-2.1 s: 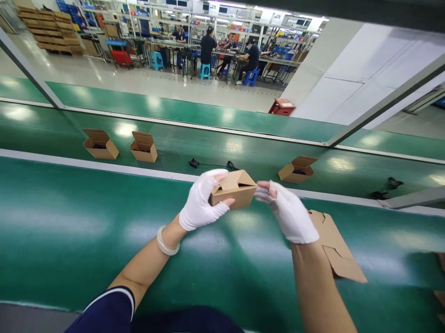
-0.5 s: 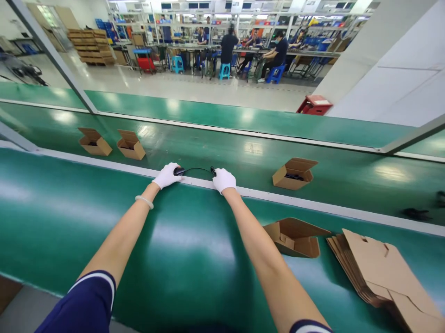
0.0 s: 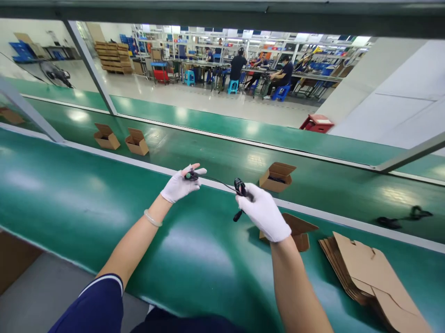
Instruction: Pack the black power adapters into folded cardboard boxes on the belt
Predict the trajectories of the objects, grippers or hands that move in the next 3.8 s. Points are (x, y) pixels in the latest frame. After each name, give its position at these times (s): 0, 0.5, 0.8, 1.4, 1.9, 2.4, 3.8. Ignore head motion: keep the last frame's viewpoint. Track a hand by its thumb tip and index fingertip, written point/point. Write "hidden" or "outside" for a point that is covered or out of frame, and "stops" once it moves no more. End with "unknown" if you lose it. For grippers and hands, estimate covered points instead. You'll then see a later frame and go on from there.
brown cardboard box: (292, 232) (292, 232) (292, 232) (286, 230) (291, 232) (288, 230) (182, 149)
black power adapter: (217, 185) (227, 215) (251, 225) (303, 235) (290, 237) hidden (182, 151)
brown cardboard box: hidden hidden hidden hidden hidden (390, 281) (321, 242)
left hand: (191, 167)/(197, 163) (202, 185)/(225, 183) (239, 222)/(258, 199) (273, 229)/(271, 211) (274, 232)/(274, 221) (265, 226)/(268, 219) (318, 285)/(291, 209)
right hand: (238, 193)/(237, 193) (232, 219)/(231, 216) (243, 224)/(244, 225) (296, 236)/(293, 232) (286, 246)/(282, 238) (271, 232)/(269, 232) (325, 211)/(316, 210)

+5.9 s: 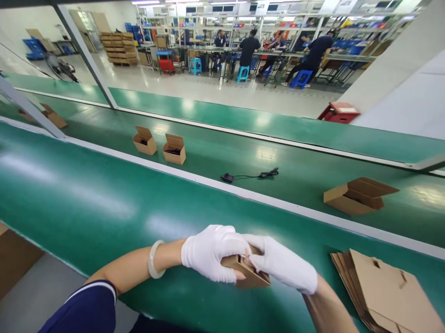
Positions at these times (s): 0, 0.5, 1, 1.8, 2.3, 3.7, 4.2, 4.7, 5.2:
brown cardboard box: (247, 268) (258, 219) (292, 226) (294, 237) (294, 237) (292, 221) (288, 226) (280, 228) (277, 225)
black power adapter: (249, 176) (249, 176) (223, 169) (203, 151) (199, 196) hidden (295, 230) (286, 235) (273, 228)
left hand: (244, 277)/(247, 260) (247, 234)/(245, 204) (205, 173)/(204, 166) (188, 129)/(209, 131) (194, 171)/(201, 164) (273, 223)/(281, 211) (268, 219)/(275, 210) (261, 219)/(263, 208) (261, 217)/(264, 208)
right hand: (239, 254)/(233, 253) (270, 234)/(259, 229) (273, 229)/(270, 229) (182, 228)/(184, 206) (214, 260)/(208, 239) (276, 221)/(274, 220) (306, 247)/(300, 252) (289, 243)/(283, 245) (274, 234)/(268, 234)

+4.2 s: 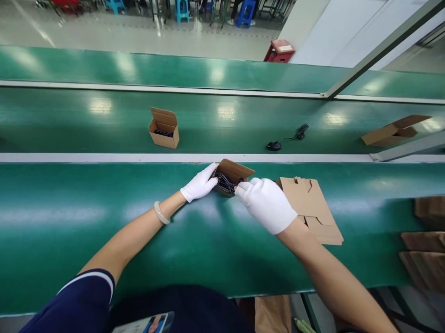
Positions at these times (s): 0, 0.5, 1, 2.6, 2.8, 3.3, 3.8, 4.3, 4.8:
brown cardboard box: (232, 178) (226, 183) (224, 182) outside stops
black power adapter: (226, 183) (222, 189) (216, 184) (115, 134) stops
brown cardboard box: hidden hidden (314, 210) (244, 201) (209, 192) (162, 213) (169, 213) (175, 219) (175, 220)
left hand: (218, 177)/(224, 166) (211, 179)/(214, 167) (212, 177)/(215, 167) (233, 232)/(212, 167) (198, 223)/(194, 169) (151, 199)/(164, 178) (167, 214)/(161, 202) (169, 224)/(162, 207) (170, 228)/(170, 210)
right hand: (247, 190)/(244, 195) (234, 192)/(232, 194) (224, 188)/(221, 189) (256, 157)/(252, 152) (228, 157)/(220, 154) (178, 189)/(185, 178) (199, 180)/(188, 166) (179, 201)/(171, 179) (178, 203)/(175, 205)

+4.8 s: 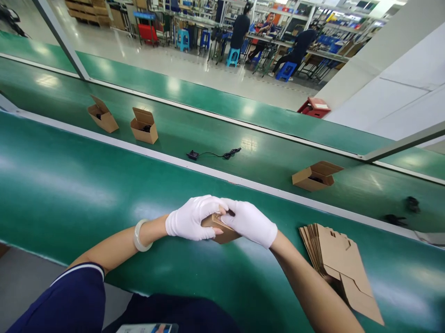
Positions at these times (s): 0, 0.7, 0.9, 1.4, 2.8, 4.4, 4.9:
brown cardboard box: (222, 228) (222, 203) (207, 201) (248, 196) (261, 211) (267, 151) (215, 148)
black power adapter: (213, 154) (197, 150) (193, 148) (166, 128) (258, 194) (250, 155) (232, 151)
brown cardboard box: hidden hidden hidden hidden (365, 278) (359, 265) (305, 236)
left hand: (221, 232)/(225, 216) (181, 156)/(177, 140) (175, 153)/(175, 147) (161, 116)/(163, 116) (242, 198)/(239, 183) (241, 145)/(240, 144) unknown
right hand: (224, 213)/(219, 215) (240, 207)/(234, 203) (209, 216)/(205, 210) (240, 202)/(247, 196) (263, 191)/(260, 189) (359, 223)/(366, 233) unknown

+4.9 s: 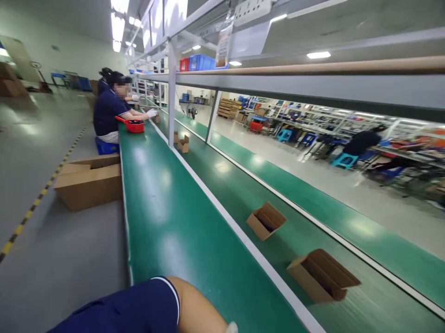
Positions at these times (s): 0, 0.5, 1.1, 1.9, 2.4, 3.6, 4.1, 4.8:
black power adapter: (326, 279) (280, 235) (280, 235) (280, 235) (280, 235) (280, 235) hidden hidden
brown cardboard box: hidden outside (268, 332) outside outside outside outside outside

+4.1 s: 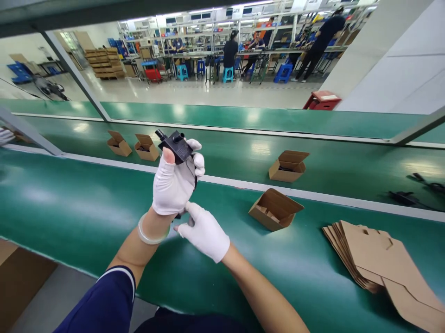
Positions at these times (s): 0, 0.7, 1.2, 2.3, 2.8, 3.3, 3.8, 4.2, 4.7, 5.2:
brown cardboard box: (275, 210) (275, 210) (274, 211) (292, 203) (266, 157) (243, 147) stops
black power adapter: (179, 153) (243, 231) (287, 203) (318, 201) (269, 158) (243, 149) stops
brown cardboard box: hidden hidden hidden (405, 267) (393, 272) (348, 255) (279, 227) (246, 220) (242, 243) (252, 237)
left hand: (167, 140)/(193, 138) (235, 210)/(238, 202) (263, 206)/(272, 193) (255, 201)/(259, 193) (248, 160)/(249, 158) (266, 193)/(253, 169) (269, 264)/(256, 198) (234, 210)/(230, 188) (236, 230)/(236, 198) (243, 243)/(239, 227)
right hand: (175, 228)/(175, 210) (240, 208)/(235, 204) (281, 205)/(275, 203) (279, 212)/(278, 215) (390, 241)/(393, 252) unknown

